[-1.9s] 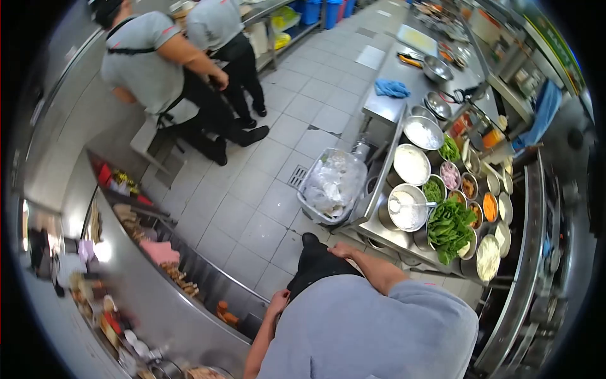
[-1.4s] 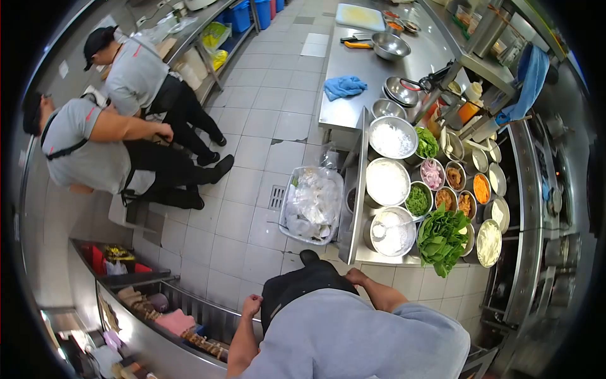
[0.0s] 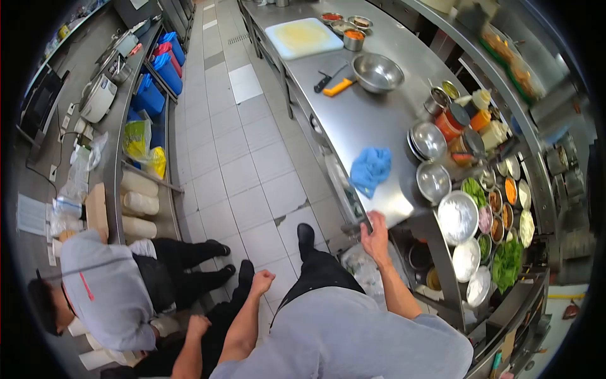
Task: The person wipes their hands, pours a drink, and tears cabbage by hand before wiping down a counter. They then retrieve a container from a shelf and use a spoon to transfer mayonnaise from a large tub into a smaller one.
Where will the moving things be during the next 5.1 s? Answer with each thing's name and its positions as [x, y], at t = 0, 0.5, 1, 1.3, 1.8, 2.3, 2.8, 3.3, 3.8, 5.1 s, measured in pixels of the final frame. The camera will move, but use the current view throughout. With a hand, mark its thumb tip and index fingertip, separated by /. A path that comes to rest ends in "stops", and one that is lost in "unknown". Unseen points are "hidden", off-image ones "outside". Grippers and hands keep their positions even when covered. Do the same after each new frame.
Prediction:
crumpled blue wiping cloth: [370, 170] [328, 120] [312, 45] [282, 32] [265, 16] [275, 13] [329, 13] [296, 20] [262, 12] [287, 16]
left hand: [275, 276]/[271, 279] [240, 225]/[241, 228] [208, 128]/[209, 132] [221, 76]/[221, 80] [223, 54]/[222, 59] [208, 50]/[206, 53] [232, 22]/[231, 24] [233, 22]/[233, 24] outside [280, 0]/outside
right hand: [363, 226]/[369, 214] [327, 111]/[329, 102] [302, 39]/[306, 36] [273, 24]/[276, 23] [256, 14]/[262, 10] [266, 10]/[274, 7] [319, 8]/[327, 8] [285, 14]/[293, 13] [254, 10]/[260, 7] [279, 13]/[287, 7]

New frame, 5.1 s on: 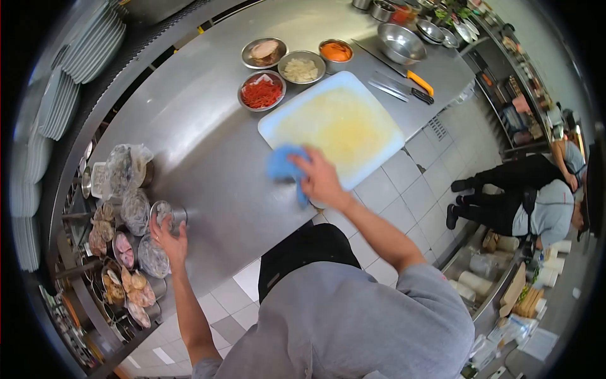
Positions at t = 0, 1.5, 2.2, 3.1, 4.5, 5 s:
crumpled blue wiping cloth: [289, 168] [428, 192] [473, 137] [450, 71] stops
left hand: [182, 225]/[170, 217] [411, 191]/[414, 179] [424, 113]/[422, 104] [451, 80]/[447, 70] [490, 11]/[486, 4] outside
right hand: [304, 178]/[289, 161] [434, 187]/[438, 183] [475, 137]/[476, 136] [469, 67]/[465, 65] outside outside

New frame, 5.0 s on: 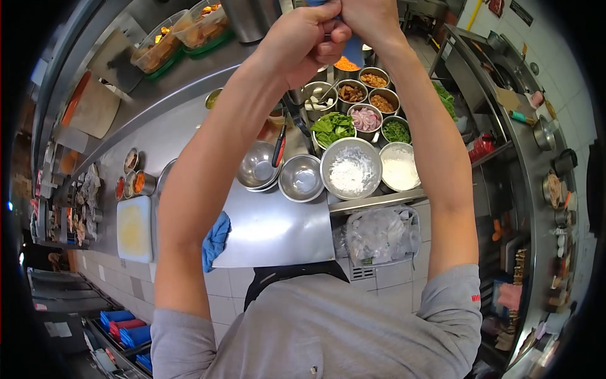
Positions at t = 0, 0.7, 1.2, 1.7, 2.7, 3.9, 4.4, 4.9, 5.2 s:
long blue towel: [348, 43] [326, 57] [341, 69] [300, 26] stops
left hand: [329, 4]/[339, 18] outside [321, 23]/[316, 38] [263, 207]/[260, 206] [251, 277]/[249, 277] [323, 312]/[322, 309] [423, 304]/[421, 300] [476, 253]/[473, 251] [510, 203]/[507, 201]
right hand: outside outside [331, 6]/[324, 1] [372, 141]/[377, 135] [384, 147]/[387, 147] [369, 335]/[366, 333] [425, 325]/[424, 323] [455, 299]/[453, 297] [484, 273]/[482, 272]

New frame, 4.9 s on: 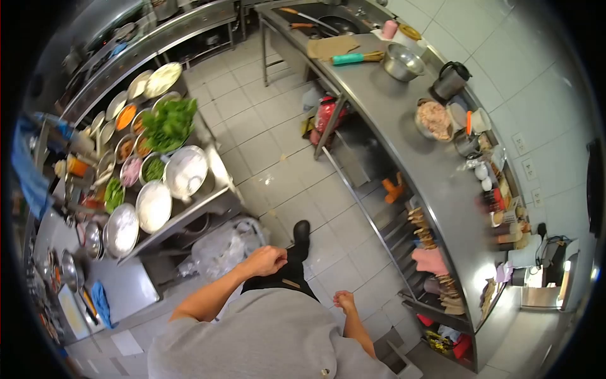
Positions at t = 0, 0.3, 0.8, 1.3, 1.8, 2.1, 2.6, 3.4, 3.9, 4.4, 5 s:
left hand: [286, 262]/[283, 259] [318, 181]/[316, 179] [297, 105]/[295, 106] [247, 57]/[244, 61] [184, 54]/[173, 56] [168, 63]/[153, 71] [160, 67]/[156, 72] [158, 63]/[154, 69] [155, 77]/[149, 84] [160, 65]/[156, 72] [158, 69]/[155, 75]
right hand: [338, 295]/[335, 294] [367, 255]/[364, 255] [328, 132]/[327, 132] [261, 58]/[260, 60] [194, 58]/[192, 60] [164, 65]/[160, 69] [147, 75]/[149, 73] [163, 58]/[154, 62] [164, 67]/[157, 70] [154, 66]/[152, 71] [152, 69]/[148, 75]

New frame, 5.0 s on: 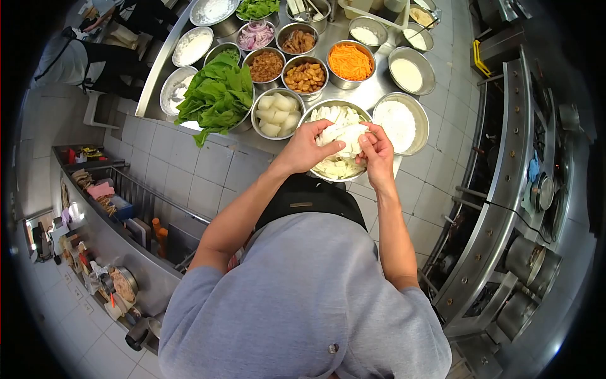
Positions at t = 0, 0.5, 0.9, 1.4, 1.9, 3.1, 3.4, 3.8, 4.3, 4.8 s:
left hand: [341, 144]/[341, 134] [339, 140]/[345, 132] [338, 141]/[344, 133] [342, 148]/[338, 138] [327, 129]/[321, 117] [324, 126]/[325, 108] [339, 127]/[344, 110] [344, 138]/[347, 114] [348, 149]/[351, 120] [349, 144]/[356, 113]
right hand: [359, 137]/[358, 125] [353, 142]/[349, 126] [353, 135]/[345, 134] [352, 146]/[357, 149] [353, 150]/[362, 138] [334, 154]/[345, 142] [338, 154]/[351, 139] [342, 159]/[363, 137] [346, 156]/[362, 138] [364, 175]/[388, 163]

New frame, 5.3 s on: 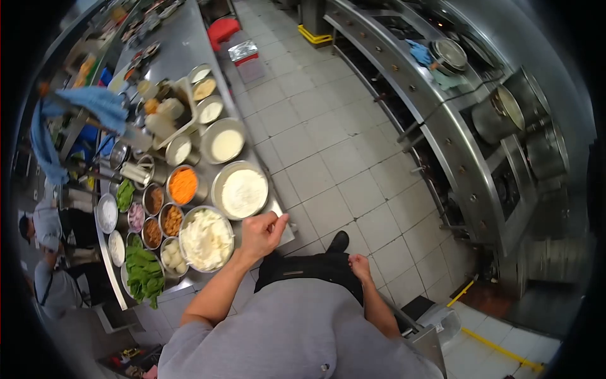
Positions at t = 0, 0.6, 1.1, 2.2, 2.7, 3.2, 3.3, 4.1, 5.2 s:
left hand: [282, 217]/[272, 227] [191, 230]/[187, 241] [240, 103]/[238, 113] [293, 53]/[289, 64] [258, 45]/[259, 48] [274, 49]/[278, 53] [279, 49]/[284, 53] [286, 80]/[288, 79] [99, 54]/[84, 58]
right hand: [350, 255]/[350, 259] [402, 250]/[402, 251] [387, 154]/[387, 155] [327, 45]/[329, 48] [291, 37]/[292, 39] [269, 32]/[269, 34] [263, 32]/[263, 34] [137, 29]/[128, 30] [82, 50]/[74, 45]

